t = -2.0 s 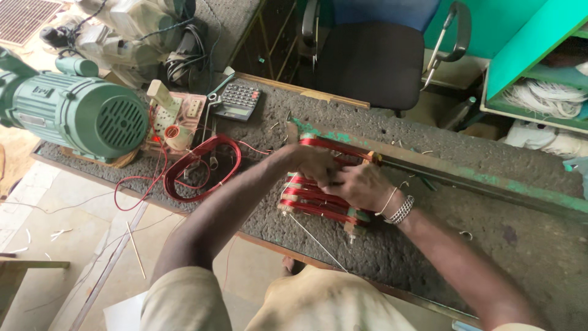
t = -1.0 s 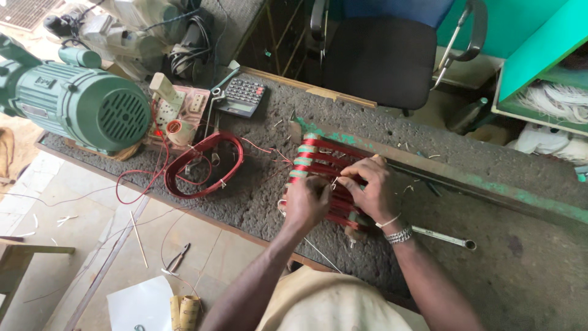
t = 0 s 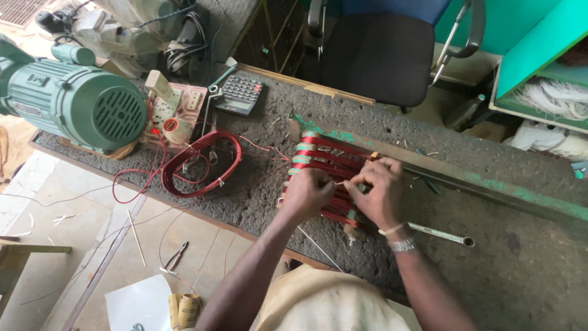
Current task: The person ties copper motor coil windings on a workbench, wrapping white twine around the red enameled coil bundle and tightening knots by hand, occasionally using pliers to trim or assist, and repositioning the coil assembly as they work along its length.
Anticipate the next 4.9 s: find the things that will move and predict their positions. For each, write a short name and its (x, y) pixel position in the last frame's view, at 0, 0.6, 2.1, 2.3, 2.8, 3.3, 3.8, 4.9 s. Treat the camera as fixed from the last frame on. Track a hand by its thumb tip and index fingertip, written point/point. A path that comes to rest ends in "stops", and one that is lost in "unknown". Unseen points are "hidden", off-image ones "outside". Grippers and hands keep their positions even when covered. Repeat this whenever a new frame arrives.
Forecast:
white twine: (309, 237) (314, 243) (307, 210) (316, 221) (315, 224) (316, 229) (306, 226) (307, 226)
blue-handled cutting pliers: (430, 185) (430, 185) (430, 185) (430, 185) (415, 212) (413, 208) (368, 186) (423, 208)
left hand: (330, 185)/(326, 186) (328, 180)/(326, 180) (280, 240)/(280, 227) (293, 241)/(291, 224) (327, 188)/(328, 185) (329, 182)/(320, 185) (323, 179)/(322, 178) (329, 169)/(337, 169)
right hand: (344, 186)/(351, 185) (335, 184)/(334, 176) (423, 197)/(435, 194) (424, 197)/(441, 186) (418, 227)/(426, 224) (413, 222)/(415, 219) (384, 204)/(376, 183) (415, 216)/(425, 204)

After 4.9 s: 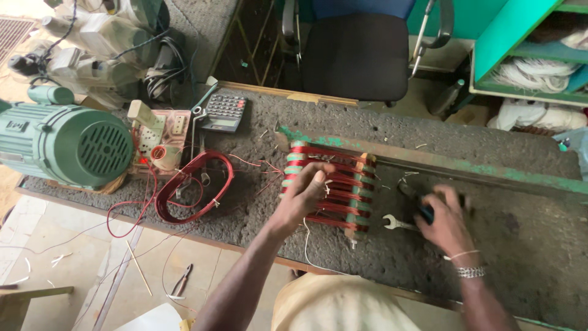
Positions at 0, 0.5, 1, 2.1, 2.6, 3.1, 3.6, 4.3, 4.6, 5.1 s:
white twine: (308, 234) (320, 223) (331, 218) (325, 214) (317, 226) (319, 227) (312, 212) (317, 235) stops
blue-handled cutting pliers: (419, 203) (436, 215) stops
left hand: (322, 176)/(330, 173) (340, 187)/(341, 180) (353, 169)/(352, 164) (328, 172)/(326, 170) (325, 180)/(327, 171) (326, 178)/(327, 176) (321, 176)/(320, 174) (332, 174)/(330, 174) (323, 174)/(320, 176) (324, 171)/(322, 173)
right hand: (413, 209)/(421, 196) (370, 189)/(374, 188) (398, 211)/(408, 185) (339, 185)/(336, 179) (338, 158)/(341, 157) (339, 157)/(343, 154) (329, 182)/(326, 182) (337, 169)/(341, 167) (332, 175)/(334, 168) (330, 178)/(334, 170)

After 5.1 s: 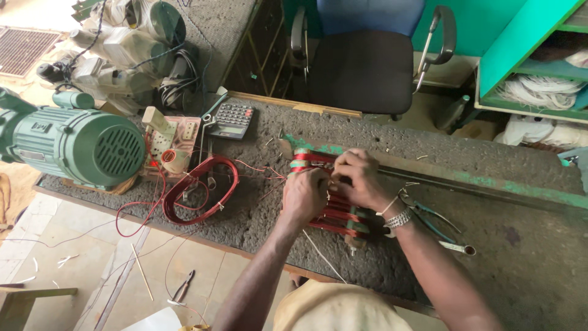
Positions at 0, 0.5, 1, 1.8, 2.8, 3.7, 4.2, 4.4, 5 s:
white twine: (315, 246) (313, 241) (317, 241) (317, 244) (319, 237) (313, 234) stops
blue-handled cutting pliers: (424, 211) (424, 211) (424, 211) (424, 211) (418, 208) (357, 185) (348, 185) (350, 186) (408, 204)
left hand: (326, 179)/(324, 181) (331, 180)/(325, 183) (326, 180)/(325, 182) (327, 182)/(327, 181) (334, 190)/(344, 180) (322, 173)/(321, 175) (320, 178)/(320, 175) (321, 174)/(320, 171) (352, 179)/(356, 161)
right hand: (332, 186)/(336, 178) (342, 186)/(348, 185) (338, 180)/(342, 176) (332, 194)/(339, 184) (427, 229)/(435, 219) (379, 201)/(371, 182) (370, 199)/(367, 189) (369, 196)/(373, 194) (395, 215)/(406, 195)

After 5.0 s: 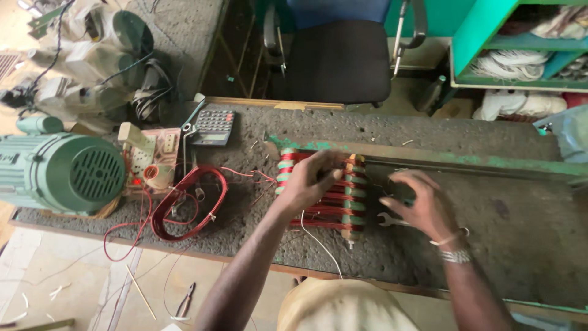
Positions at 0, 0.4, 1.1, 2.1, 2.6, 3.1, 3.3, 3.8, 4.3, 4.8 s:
white twine: (311, 236) (324, 219) (314, 212) (315, 228) (311, 213) (312, 212) (311, 211) (307, 228) (315, 235) (315, 237)
blue-handled cutting pliers: (401, 193) (423, 211) stops
left hand: (342, 173)/(344, 154) (340, 167)/(342, 164) (327, 161)/(323, 164) (321, 173)/(326, 167) (324, 166)/(318, 168) (323, 166)/(319, 166) (324, 164)/(319, 167) (326, 162)/(326, 160) (323, 164)/(320, 167) (325, 166)/(321, 165)
right hand: (388, 202)/(397, 182) (362, 166)/(366, 165) (331, 177)/(327, 173) (335, 150)/(337, 148) (329, 174)/(329, 167) (332, 174)/(329, 172) (330, 170)/(330, 167) (331, 171)/(333, 169) (329, 165)/(330, 158) (328, 172)/(330, 162)

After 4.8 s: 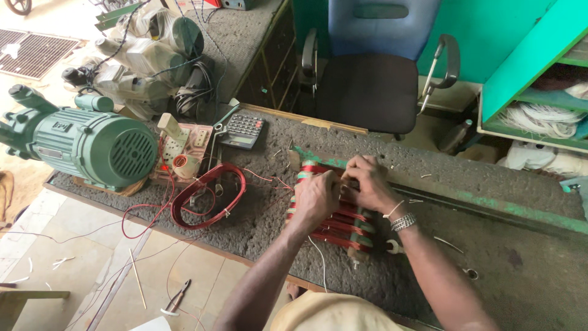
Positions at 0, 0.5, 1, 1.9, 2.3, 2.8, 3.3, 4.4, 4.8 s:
white twine: (320, 252) (314, 245) (323, 248) (320, 250) (319, 253) (318, 244) (322, 242) (317, 235) (314, 232)
blue-handled cutting pliers: (441, 244) (441, 244) (441, 244) (441, 244) (441, 244) (422, 236) (420, 232) (362, 188) (369, 190)
left hand: (341, 184)/(337, 183) (341, 182)/(335, 188) (339, 181)/(337, 180) (339, 182)/(340, 183) (340, 186)/(334, 188) (348, 187)/(355, 184) (349, 182)/(338, 180) (337, 183)/(339, 177) (334, 169)/(336, 167)
right hand: (342, 191)/(346, 182) (355, 186)/(360, 185) (348, 179)/(355, 176) (345, 187)/(348, 183) (357, 182)/(361, 183) (433, 251)/(440, 237) (436, 247)/(427, 234) (384, 207)/(371, 187) (388, 207)/(384, 199)

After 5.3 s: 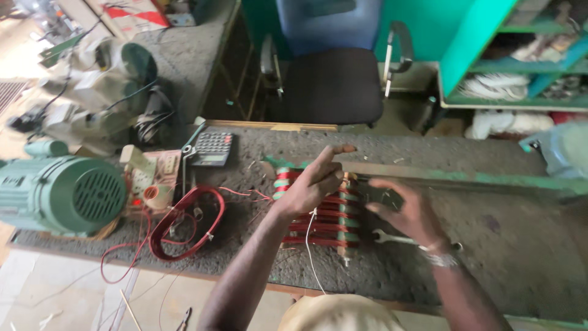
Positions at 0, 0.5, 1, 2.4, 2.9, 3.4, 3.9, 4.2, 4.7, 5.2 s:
white twine: (308, 242) (310, 234) (309, 225) (301, 237) (299, 242) (301, 245) (300, 245) (300, 245) (301, 234) (305, 243)
left hand: (342, 179)/(351, 151) (322, 162)/(322, 163) (321, 171)/(319, 169) (302, 172)/(298, 173) (315, 173)/(315, 169) (311, 172)/(311, 171) (313, 172)/(310, 170) (315, 174)/(312, 173) (319, 165)/(321, 165) (313, 173)/(312, 169)
right hand: (376, 206)/(382, 187) (371, 186)/(375, 175) (324, 181)/(321, 179) (327, 172)/(328, 172) (322, 165)/(325, 164) (316, 177)/(314, 167) (318, 177)/(319, 168) (322, 169)/(324, 166) (328, 169)/(331, 169) (320, 173)/(320, 167)

